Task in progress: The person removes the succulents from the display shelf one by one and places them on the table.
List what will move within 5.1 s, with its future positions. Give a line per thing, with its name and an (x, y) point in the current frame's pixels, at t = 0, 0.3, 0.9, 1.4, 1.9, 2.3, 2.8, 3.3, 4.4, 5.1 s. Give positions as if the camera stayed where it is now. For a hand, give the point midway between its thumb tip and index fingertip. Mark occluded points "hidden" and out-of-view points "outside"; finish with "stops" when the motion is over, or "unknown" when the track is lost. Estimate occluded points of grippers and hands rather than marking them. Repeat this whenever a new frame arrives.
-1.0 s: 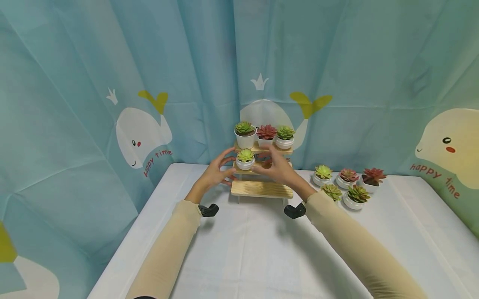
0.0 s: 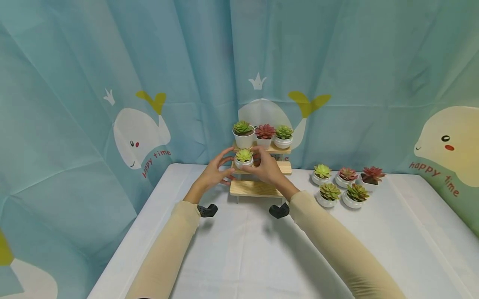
light green succulent in round white pot: (244, 159) (244, 159) (244, 159) (244, 159) (247, 161) (249, 160) (251, 158) (255, 158) (289, 165) (336, 167)
right hand: (245, 158) (245, 159) (245, 159) (246, 159) (247, 160) (249, 160) (252, 158) (255, 159) (291, 166) (338, 168)

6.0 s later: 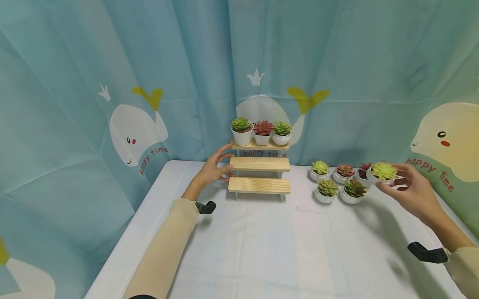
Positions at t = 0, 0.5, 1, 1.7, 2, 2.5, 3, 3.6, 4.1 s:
light green succulent in round white pot: (382, 174) (387, 182) (385, 190) (381, 193) stops
right hand: (385, 177) (388, 186) (388, 193) (385, 194) (385, 194) (384, 194) (384, 194) (385, 193) (394, 191)

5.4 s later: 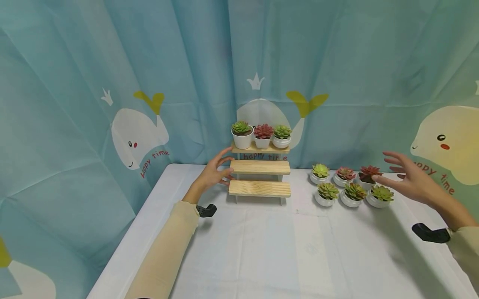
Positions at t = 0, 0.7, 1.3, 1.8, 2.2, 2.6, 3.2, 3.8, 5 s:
right hand: (380, 164) (349, 152) (322, 143) (302, 141) (291, 140) (285, 136) (284, 138) (284, 138) (292, 139)

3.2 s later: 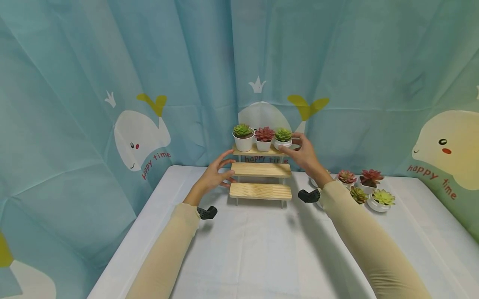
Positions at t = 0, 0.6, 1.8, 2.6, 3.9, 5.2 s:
green succulent in round white pot: (283, 140) (283, 139) (291, 141) (299, 151) (329, 187) (334, 220)
right hand: (285, 141) (285, 141) (293, 142) (302, 152) (332, 190) (337, 221)

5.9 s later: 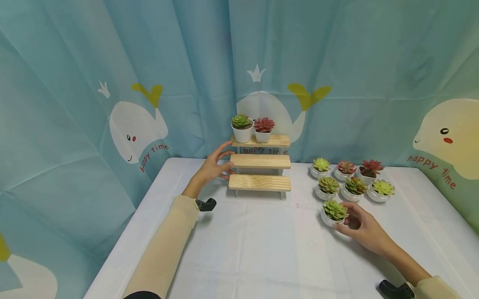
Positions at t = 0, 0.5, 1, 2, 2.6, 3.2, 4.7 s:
right hand: (337, 215) (338, 215) (338, 215) (351, 197) (346, 176) (328, 161) (284, 132)

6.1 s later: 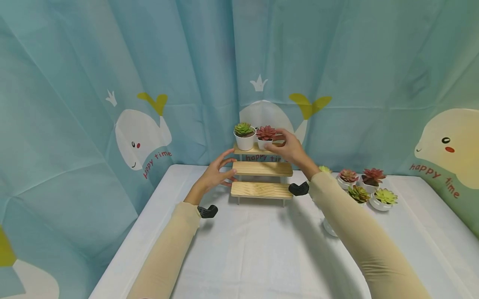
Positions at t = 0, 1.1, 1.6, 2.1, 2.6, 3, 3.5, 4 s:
red succulent in square white pot: (266, 138) (266, 138) (270, 138) (278, 139) (282, 143) (292, 153) (308, 163) (332, 176)
right hand: (269, 137) (269, 137) (273, 137) (280, 139) (286, 144) (295, 153) (312, 164) (337, 178)

